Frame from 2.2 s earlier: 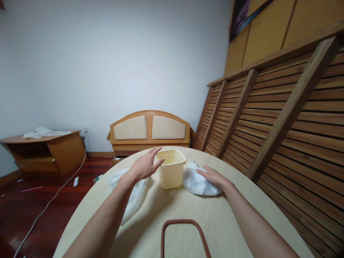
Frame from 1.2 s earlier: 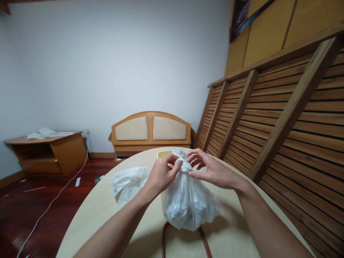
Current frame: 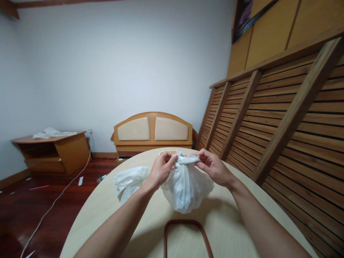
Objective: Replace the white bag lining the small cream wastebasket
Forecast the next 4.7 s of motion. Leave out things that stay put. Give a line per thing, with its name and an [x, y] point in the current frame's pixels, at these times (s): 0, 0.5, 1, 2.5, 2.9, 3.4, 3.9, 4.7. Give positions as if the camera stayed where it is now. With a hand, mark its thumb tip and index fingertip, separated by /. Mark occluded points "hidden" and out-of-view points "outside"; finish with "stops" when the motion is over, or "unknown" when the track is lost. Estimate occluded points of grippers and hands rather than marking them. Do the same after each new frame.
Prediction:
white plastic bag with paper scraps: [186, 185] [172, 190] [187, 191] [191, 182] [185, 178] [184, 204] [185, 212] [198, 175]
left hand: [181, 154]/[176, 160] [182, 159]/[177, 164] [182, 159]/[176, 153] [184, 159]/[171, 142] [169, 148]/[163, 143] [180, 173]/[174, 168] [189, 190]/[194, 184] [179, 159]/[175, 145]
right hand: [193, 163]/[193, 162] [185, 169]/[186, 170] [202, 147]/[201, 148] [194, 153]/[190, 150] [205, 144]/[205, 142] [193, 191]/[187, 182] [188, 179]/[180, 170] [192, 150]/[190, 144]

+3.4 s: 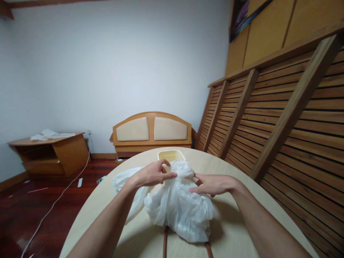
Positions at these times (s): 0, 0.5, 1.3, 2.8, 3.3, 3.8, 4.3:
small cream wastebasket: [171, 158] [171, 158] [171, 158] [173, 181] [174, 182] [173, 187] [173, 187]
white plastic bag with paper scraps: [181, 204] [182, 213] [195, 175] [175, 157] [174, 160] [175, 166] [178, 165]
left hand: [177, 173]/[171, 168] [186, 191]/[191, 184] [175, 160]/[172, 145] [168, 160]/[171, 148] [173, 168]/[173, 155] [167, 160]/[165, 161] [168, 165]/[169, 167]
right hand: [191, 191]/[185, 182] [185, 179]/[178, 170] [188, 150]/[187, 143] [181, 161]/[178, 152] [180, 164]/[179, 160] [180, 167]/[181, 166] [186, 157]/[185, 155]

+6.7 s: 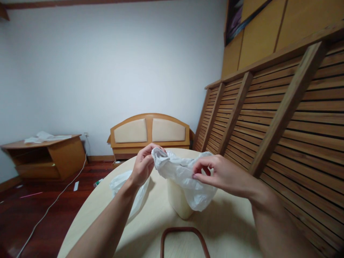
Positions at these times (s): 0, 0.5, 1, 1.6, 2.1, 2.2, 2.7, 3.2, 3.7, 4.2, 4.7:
small cream wastebasket: [180, 199] [180, 199] [180, 199] [180, 199] [180, 199] [180, 199] [180, 199] [188, 207] [183, 199] stops
white plastic bag with paper scraps: [188, 176] [178, 197] [183, 194] [190, 178] [188, 187] [186, 184] [188, 192] [193, 209] [186, 206] [188, 209] [187, 203]
left hand: [160, 151]/[161, 155] [175, 164]/[171, 156] [174, 168]/[173, 169] [164, 152]/[164, 151] [168, 170]/[166, 168] [167, 168]/[165, 163] [161, 162]/[161, 157] [180, 200]/[163, 169] [179, 225]/[169, 180] [184, 204]/[175, 172] [177, 188]/[161, 160]
right hand: [193, 178]/[192, 178] [190, 175]/[187, 173] [195, 185]/[193, 179] [204, 145]/[206, 146] [192, 172]/[193, 172] [191, 166]/[190, 170] [194, 171]/[196, 175] [204, 176]/[183, 191] [195, 210]/[188, 195] [184, 200]/[202, 166] [192, 201]/[201, 165]

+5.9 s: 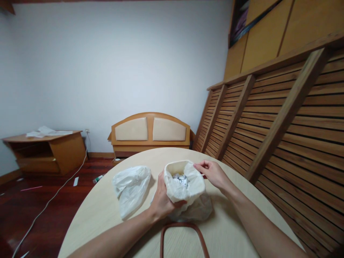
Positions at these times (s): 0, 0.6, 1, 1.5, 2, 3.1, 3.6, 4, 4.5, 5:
small cream wastebasket: [184, 187] [189, 192] [187, 188] [181, 184] hidden [179, 181] [181, 185] [183, 188] [187, 194] [187, 194]
white plastic bag with paper scraps: [185, 191] [193, 196] [190, 193] [184, 189] hidden [181, 190] [183, 193] [185, 195] [189, 200] [189, 200]
brown wastebasket rim ring: [184, 244] [184, 244] [184, 244] [184, 244] [184, 244] [186, 251] [193, 182] [190, 175] [188, 176] [188, 177]
left hand: [185, 202]/[171, 170] [186, 207]/[174, 175] [187, 204]/[178, 176] unknown
right hand: [193, 164]/[195, 170] [198, 162]/[193, 161] [199, 165]/[191, 161] [181, 190]/[173, 181] [193, 186]/[196, 171] [198, 233]/[193, 235] [197, 169]/[196, 171] [192, 162]/[192, 165] [189, 165]/[192, 168] [189, 166]/[194, 170]

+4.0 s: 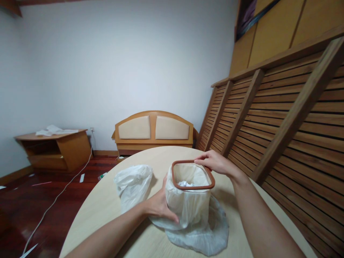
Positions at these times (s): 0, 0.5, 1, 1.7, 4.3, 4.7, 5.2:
small cream wastebasket: [184, 190] [188, 196] [188, 196] [188, 196] [188, 196] [185, 194] [152, 155]
white plastic bag with paper scraps: [185, 200] [188, 207] [188, 207] [188, 207] [188, 207] [186, 210] [154, 158]
brown wastebasket rim ring: [192, 175] [189, 175] [190, 177] [187, 179] [197, 194] [185, 173] [150, 145]
right hand: [194, 162]/[194, 165] [191, 164]/[194, 168] [191, 166]/[196, 170] [184, 197]/[175, 168] unknown

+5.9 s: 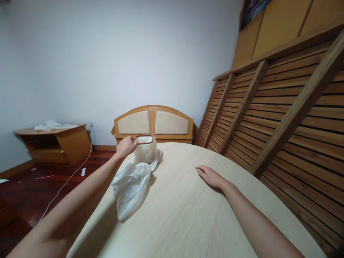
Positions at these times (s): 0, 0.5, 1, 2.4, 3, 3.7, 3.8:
empty white plastic bag: [132, 187] [120, 186] [106, 184] stops
right hand: [196, 170]/[193, 170] [212, 169]/[209, 168] [211, 171]/[210, 168] [187, 183]/[188, 174] stops

